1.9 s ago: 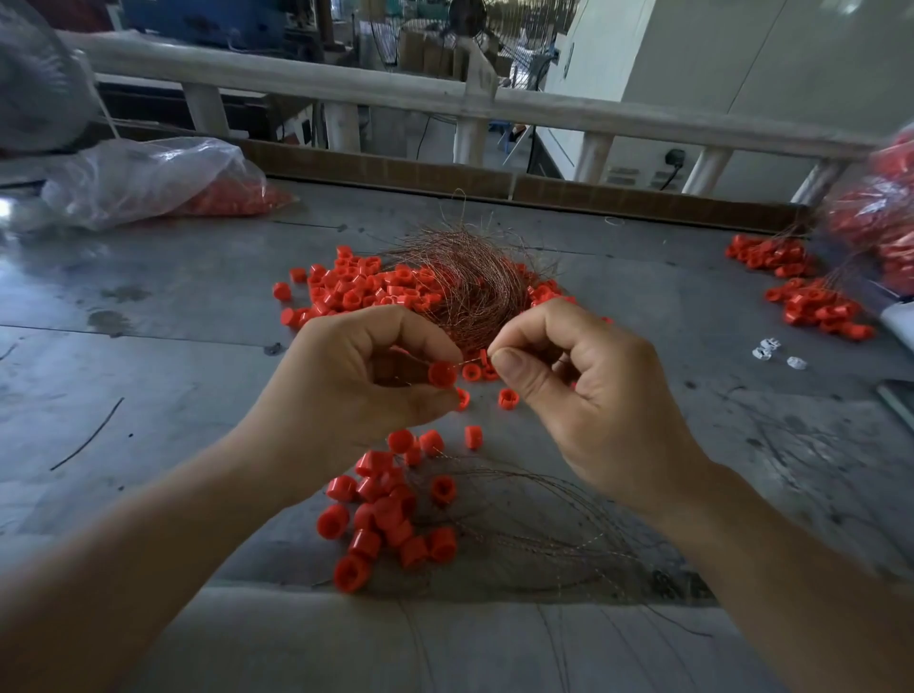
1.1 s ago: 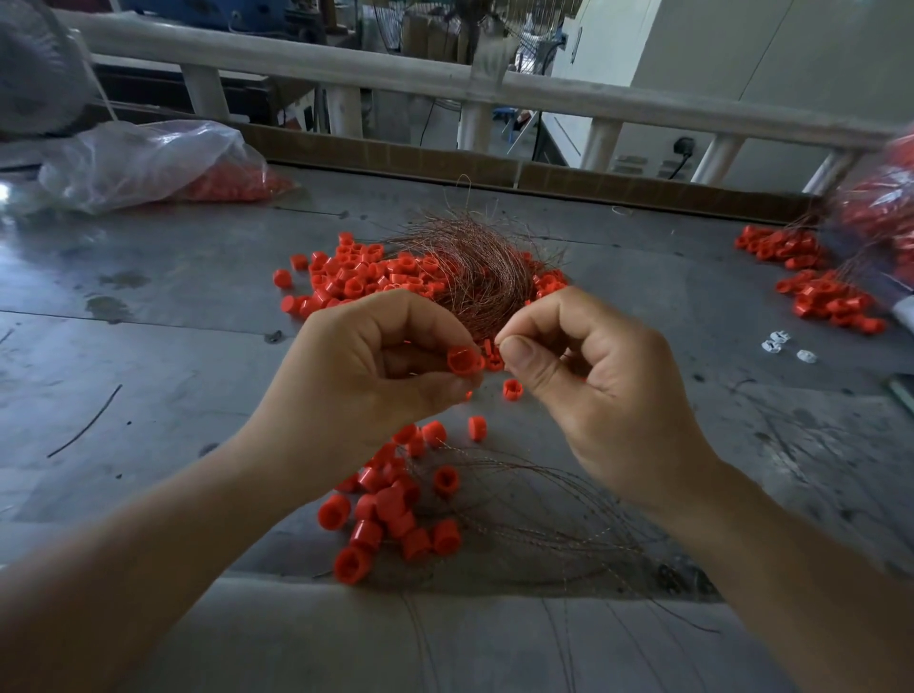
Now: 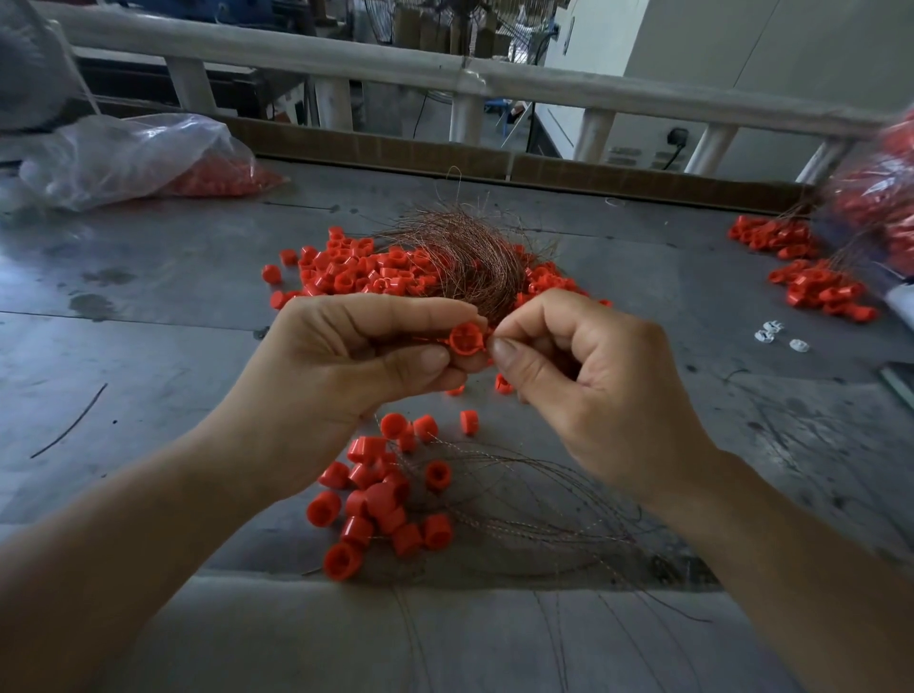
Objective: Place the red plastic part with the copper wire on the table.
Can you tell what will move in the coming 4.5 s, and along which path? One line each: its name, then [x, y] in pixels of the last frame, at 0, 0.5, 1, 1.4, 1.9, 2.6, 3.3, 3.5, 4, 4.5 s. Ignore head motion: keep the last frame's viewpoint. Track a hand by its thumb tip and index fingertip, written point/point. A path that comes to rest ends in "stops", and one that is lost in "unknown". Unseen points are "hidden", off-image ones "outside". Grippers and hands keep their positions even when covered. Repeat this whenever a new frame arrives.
red plastic cap: [466, 339] [459, 341] [454, 342] [453, 340] [461, 347] [460, 358] [462, 363] [462, 364] [455, 356] [460, 375]
thin twisted copper wire: [488, 334] [484, 344] [511, 332] [541, 372] [543, 392] [539, 385] hidden hidden hidden hidden
small red plastic insert: hidden hidden hidden hidden [545, 363] [578, 292] [499, 336] [505, 338] [477, 353] [471, 374]
left hand: [445, 374]/[488, 319] [442, 381]/[481, 330] [461, 384]/[478, 333] [455, 383]/[474, 334] [464, 377]/[483, 336] [443, 393]/[483, 354] [450, 392]/[489, 351] [451, 396]/[488, 351] [453, 386]/[487, 342] [457, 400]/[495, 355]
right hand: [489, 341]/[486, 360] [475, 356]/[479, 366] [546, 311]/[545, 319] [557, 349]/[539, 337] [536, 358]/[539, 364] [580, 287]/[566, 291] [509, 354]/[488, 329] [499, 357]/[487, 334] [467, 376]/[462, 342] [455, 396]/[451, 354]

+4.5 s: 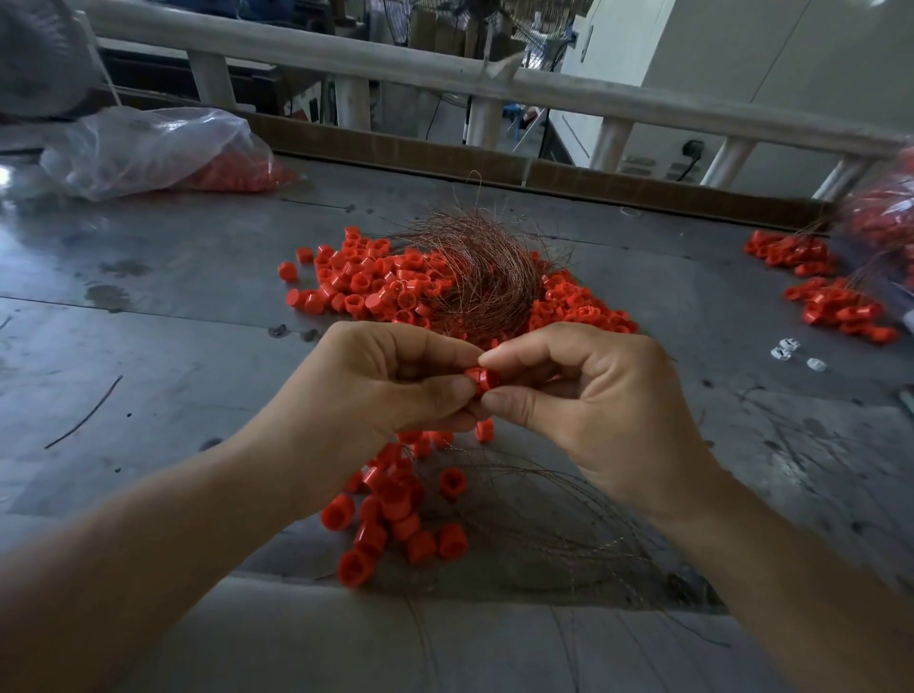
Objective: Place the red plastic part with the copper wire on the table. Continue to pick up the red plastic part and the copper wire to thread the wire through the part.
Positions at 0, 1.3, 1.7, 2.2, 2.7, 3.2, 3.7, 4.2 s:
red plastic cap: [476, 380] [495, 402] [501, 402] [476, 376] [443, 343] [386, 454] stops
thin twisted copper wire: hidden hidden hidden hidden [494, 353] [474, 402] [464, 496] [464, 496]
small red plastic insert: [487, 380] [505, 400] hidden hidden hidden hidden hidden hidden
left hand: [472, 405]/[512, 361] [512, 429]/[528, 370] [525, 440]/[520, 309] [528, 401]/[542, 318] [436, 323]/[489, 267] [419, 386]/[427, 344] [411, 356]/[407, 357] [381, 345]/[374, 329]
right hand: [470, 401]/[468, 359] [475, 426]/[451, 363] [473, 417]/[472, 407] [457, 447]/[467, 406] [502, 378]/[481, 380] [487, 407]/[501, 410] [477, 434]/[493, 434] [495, 380]/[507, 396]

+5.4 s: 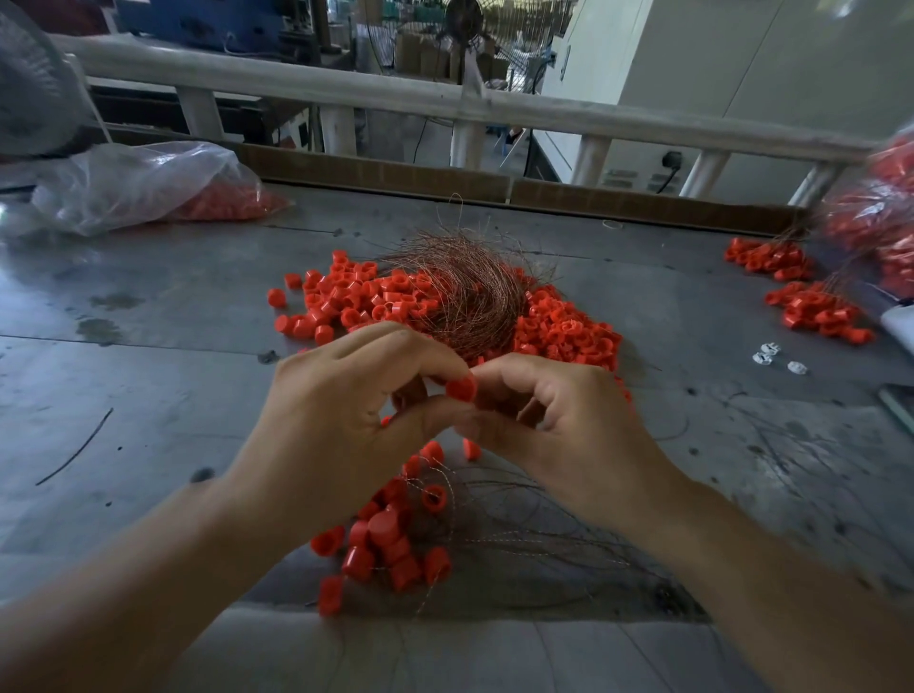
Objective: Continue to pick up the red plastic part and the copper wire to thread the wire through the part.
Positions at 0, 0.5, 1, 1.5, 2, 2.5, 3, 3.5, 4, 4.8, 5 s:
red plastic cap: [460, 387] [456, 388] [452, 388] [435, 365] [453, 376] [464, 381] [462, 383] [475, 378] [468, 380] stops
thin twisted copper wire: [478, 407] [496, 422] [521, 338] [552, 300] [492, 348] [488, 372] [482, 389] [495, 380] [490, 386] stops
right hand: [440, 418]/[427, 396] [463, 419]/[445, 411] [595, 292]/[585, 288] [659, 245]/[664, 228] [519, 339]/[509, 328] [496, 371]/[482, 373] [482, 394]/[471, 396] [485, 382]/[475, 385] [488, 390]/[466, 388] [485, 417]/[512, 375] [483, 400]/[526, 368]

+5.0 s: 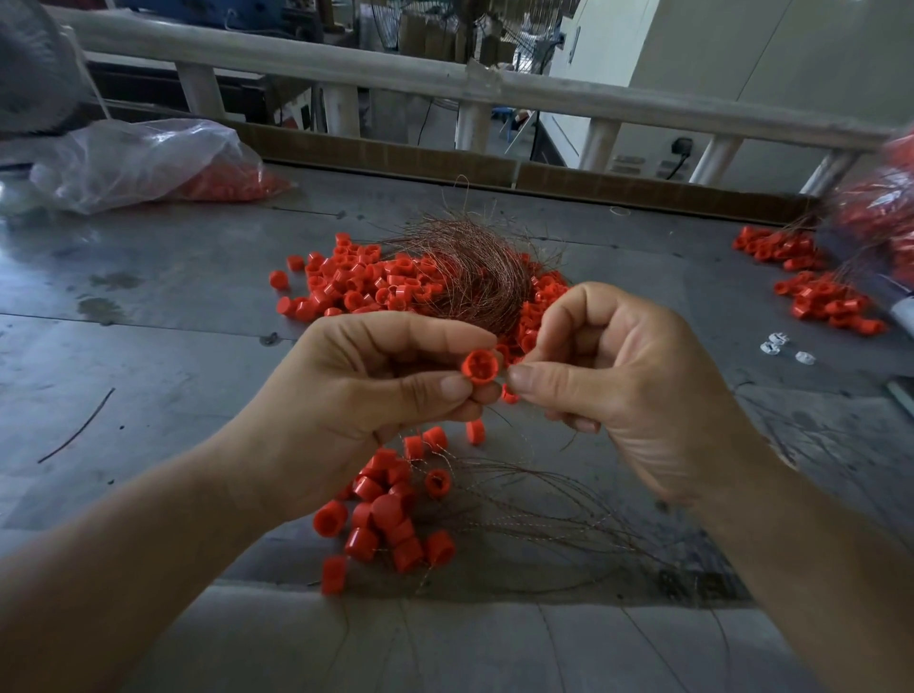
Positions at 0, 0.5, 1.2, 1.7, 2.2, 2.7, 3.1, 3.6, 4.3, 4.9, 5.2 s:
red plastic cap: [480, 366] [478, 361] [476, 358] [477, 364] [480, 373] [476, 376] [476, 386] [477, 382] [463, 367] [470, 387] [476, 392]
thin twisted copper wire: [504, 373] [504, 369] [502, 368] [503, 372] [508, 385] [508, 389] [545, 358] [526, 440] hidden hidden hidden
small red plastic insert: hidden hidden hidden hidden hidden hidden hidden [556, 362] [488, 362] [483, 384] [487, 391]
left hand: [460, 407]/[502, 356] [455, 403]/[499, 353] [451, 402]/[493, 351] [469, 387]/[494, 338] [476, 411]/[497, 359] [462, 400]/[499, 367] [460, 413]/[494, 385] [487, 416]/[498, 371] [456, 398]/[487, 368] [472, 404]/[507, 374] [471, 412]/[508, 389]
right hand: [492, 384]/[536, 352] [496, 376]/[542, 348] [505, 377]/[539, 356] [501, 388]/[539, 358] [508, 403]/[524, 375] [513, 406]/[524, 366] [577, 317]/[598, 331] [550, 355]/[548, 356] [479, 384]/[470, 342] [469, 404]/[459, 355] [473, 407]/[462, 364]

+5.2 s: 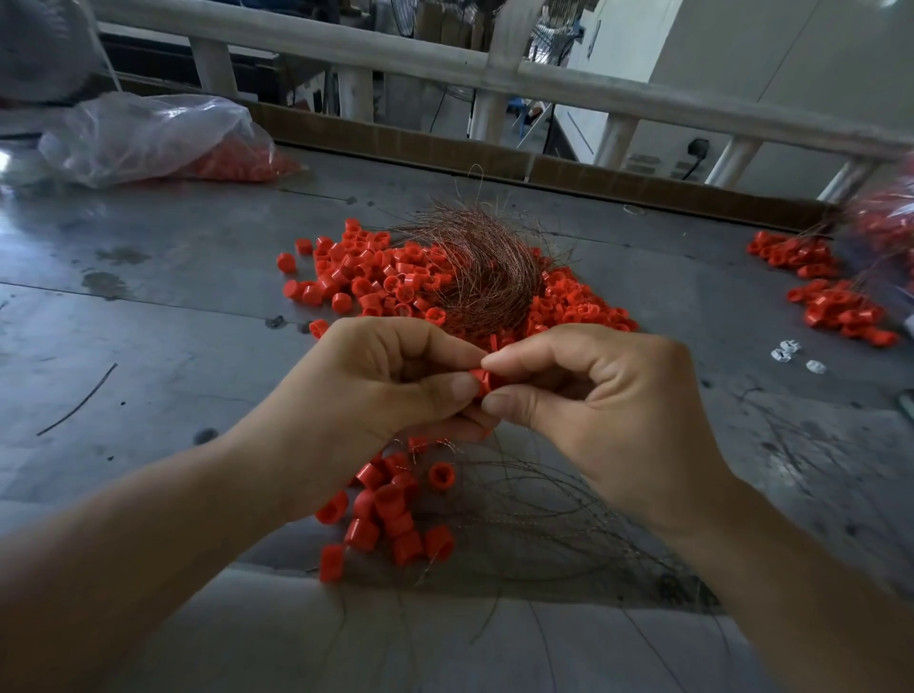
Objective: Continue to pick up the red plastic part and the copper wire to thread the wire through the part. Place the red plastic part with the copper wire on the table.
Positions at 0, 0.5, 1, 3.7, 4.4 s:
red plastic cap: [480, 381] [484, 389] [481, 384] [324, 445] [324, 445]
left hand: [474, 402]/[513, 380] [478, 408]/[519, 386] [477, 406]/[506, 382] [424, 369]/[428, 327] [357, 332]/[368, 306]
right hand: [476, 397]/[467, 353] [464, 416]/[477, 375] [469, 405]/[468, 348] [521, 342]/[516, 353] [499, 425]/[518, 438]

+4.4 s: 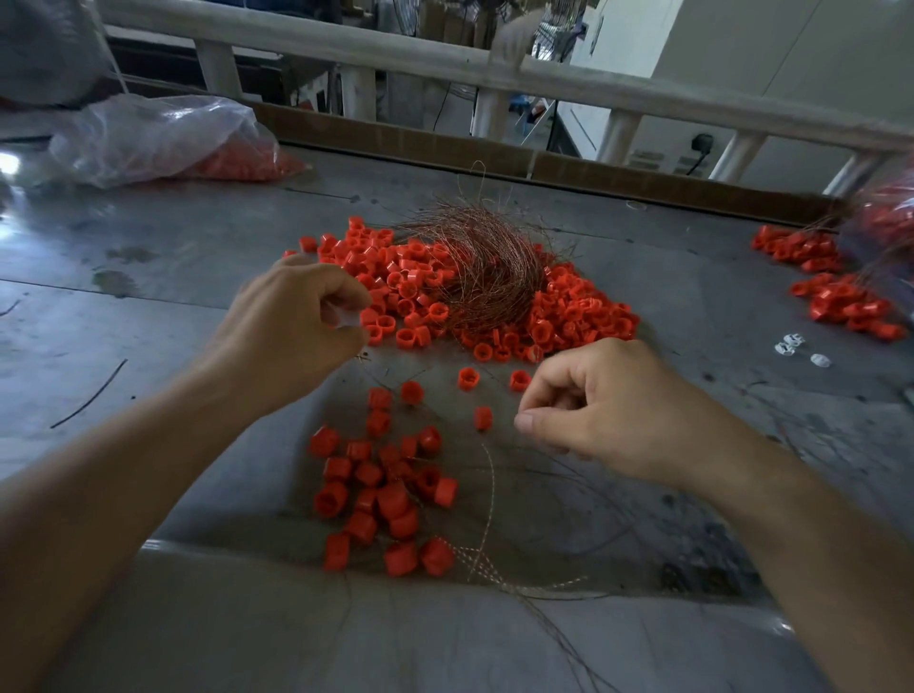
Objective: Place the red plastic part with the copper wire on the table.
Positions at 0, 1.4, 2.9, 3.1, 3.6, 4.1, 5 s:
red plastic cap: hidden [416, 339] [439, 342] [478, 361] [479, 375] [452, 359] [476, 349]
thin twisted copper wire: hidden hidden [512, 304] [502, 321] [499, 331] [560, 295] [500, 343]
left hand: [362, 327]/[372, 301] [432, 350]/[448, 323] [466, 359]/[482, 329] [500, 378]/[530, 349] [505, 400]/[526, 353] [471, 379]/[500, 343] [485, 393]/[502, 336]
right hand: [503, 418]/[521, 430] [480, 348]/[484, 313] [520, 309]/[520, 309] [503, 315]/[497, 322] [489, 330]/[492, 311] [762, 185]/[747, 188] [492, 347]/[502, 338]

